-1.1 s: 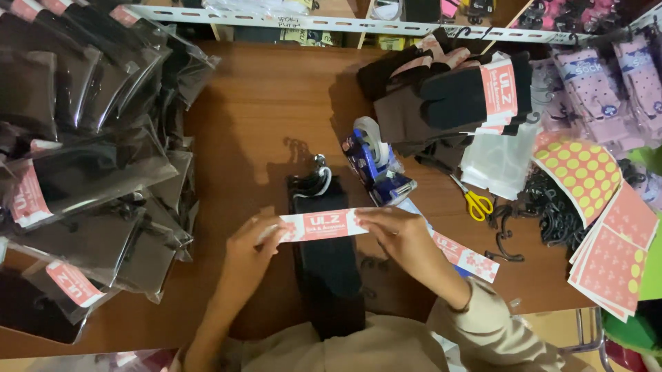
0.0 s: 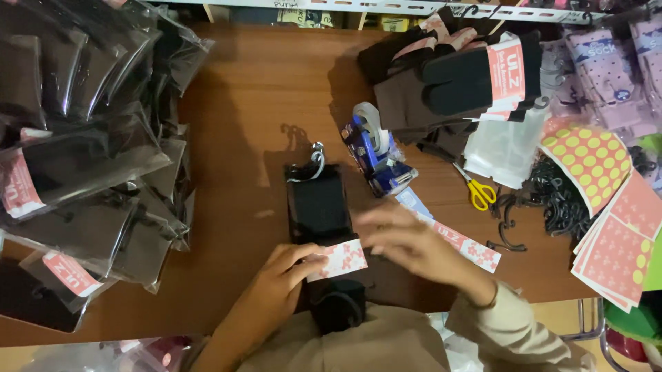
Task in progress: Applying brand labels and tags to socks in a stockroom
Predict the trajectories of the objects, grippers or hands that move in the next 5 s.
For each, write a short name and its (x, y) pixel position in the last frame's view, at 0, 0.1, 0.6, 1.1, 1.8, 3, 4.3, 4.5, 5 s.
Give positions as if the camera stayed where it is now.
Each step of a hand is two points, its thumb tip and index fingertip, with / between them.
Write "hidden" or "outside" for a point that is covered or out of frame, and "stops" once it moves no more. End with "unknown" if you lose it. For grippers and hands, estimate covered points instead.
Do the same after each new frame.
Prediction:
black sock pair: (336, 295) (336, 297) (340, 295) (344, 295) (277, 219) (240, 190) stops
black sock pair: (317, 209) (317, 209) (317, 209) (317, 209) (317, 209) (324, 245) (335, 289) (336, 289) (334, 281)
pink ULZ label band: (335, 259) (335, 263) (342, 259) (345, 265) (265, 188) (222, 113) stops
pink ULZ label band: (458, 243) (458, 243) (458, 243) (458, 243) (440, 232) (318, 209) (335, 254) (336, 254) (328, 247)
left hand: (300, 272)/(324, 265) (311, 276)/(324, 267) (341, 274)/(327, 274) (345, 278)/(336, 274) (255, 192)/(219, 165) (295, 214)/(282, 195) (334, 269)/(326, 269) (335, 268)/(325, 271) (326, 257)/(319, 246)
right hand: (377, 243)/(369, 241) (407, 192)/(403, 182) (408, 193)/(405, 190) (351, 263)/(357, 231) (446, 225)/(448, 223) (338, 211)/(344, 184) (409, 194)/(406, 191) (407, 197)/(402, 199) (379, 237)/(390, 218)

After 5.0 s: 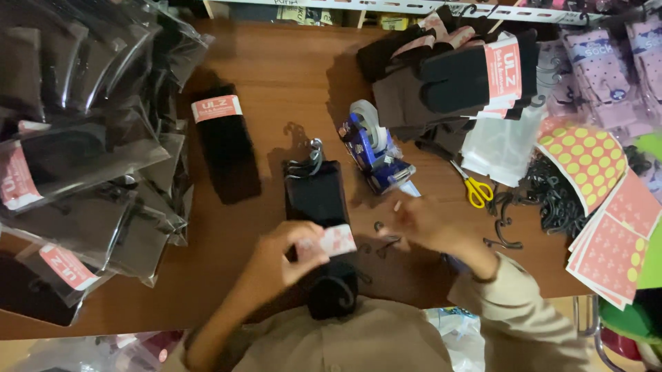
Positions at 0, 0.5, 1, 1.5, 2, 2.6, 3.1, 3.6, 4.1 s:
black sock pair: (332, 277) (285, 211) (211, 130) stops
black sock pair: (316, 199) (316, 199) (316, 199) (316, 199) (323, 237) (334, 274) (334, 276) (334, 278) (318, 238)
pink ULZ label band: (327, 243) (277, 181) (191, 100) stops
pink ULZ label band: (433, 225) (437, 229) (346, 250) (309, 195) (316, 198) (333, 231) (334, 238) (331, 241) (289, 217)
left hand: (325, 252)/(318, 242) (265, 192)/(238, 172) (316, 261)/(317, 236) (285, 208)/(289, 201) (299, 210)/(289, 188) (302, 256)/(322, 252) (331, 255)/(323, 258) (331, 256)/(327, 254) (242, 161)/(230, 141)
right hand: (377, 233)/(389, 215) (436, 226)/(443, 217) (366, 269)/(356, 253) (343, 211)/(344, 197) (342, 206)/(345, 183) (390, 201)/(382, 197) (407, 190)/(405, 187) (337, 244)/(355, 219) (339, 211)/(336, 208)

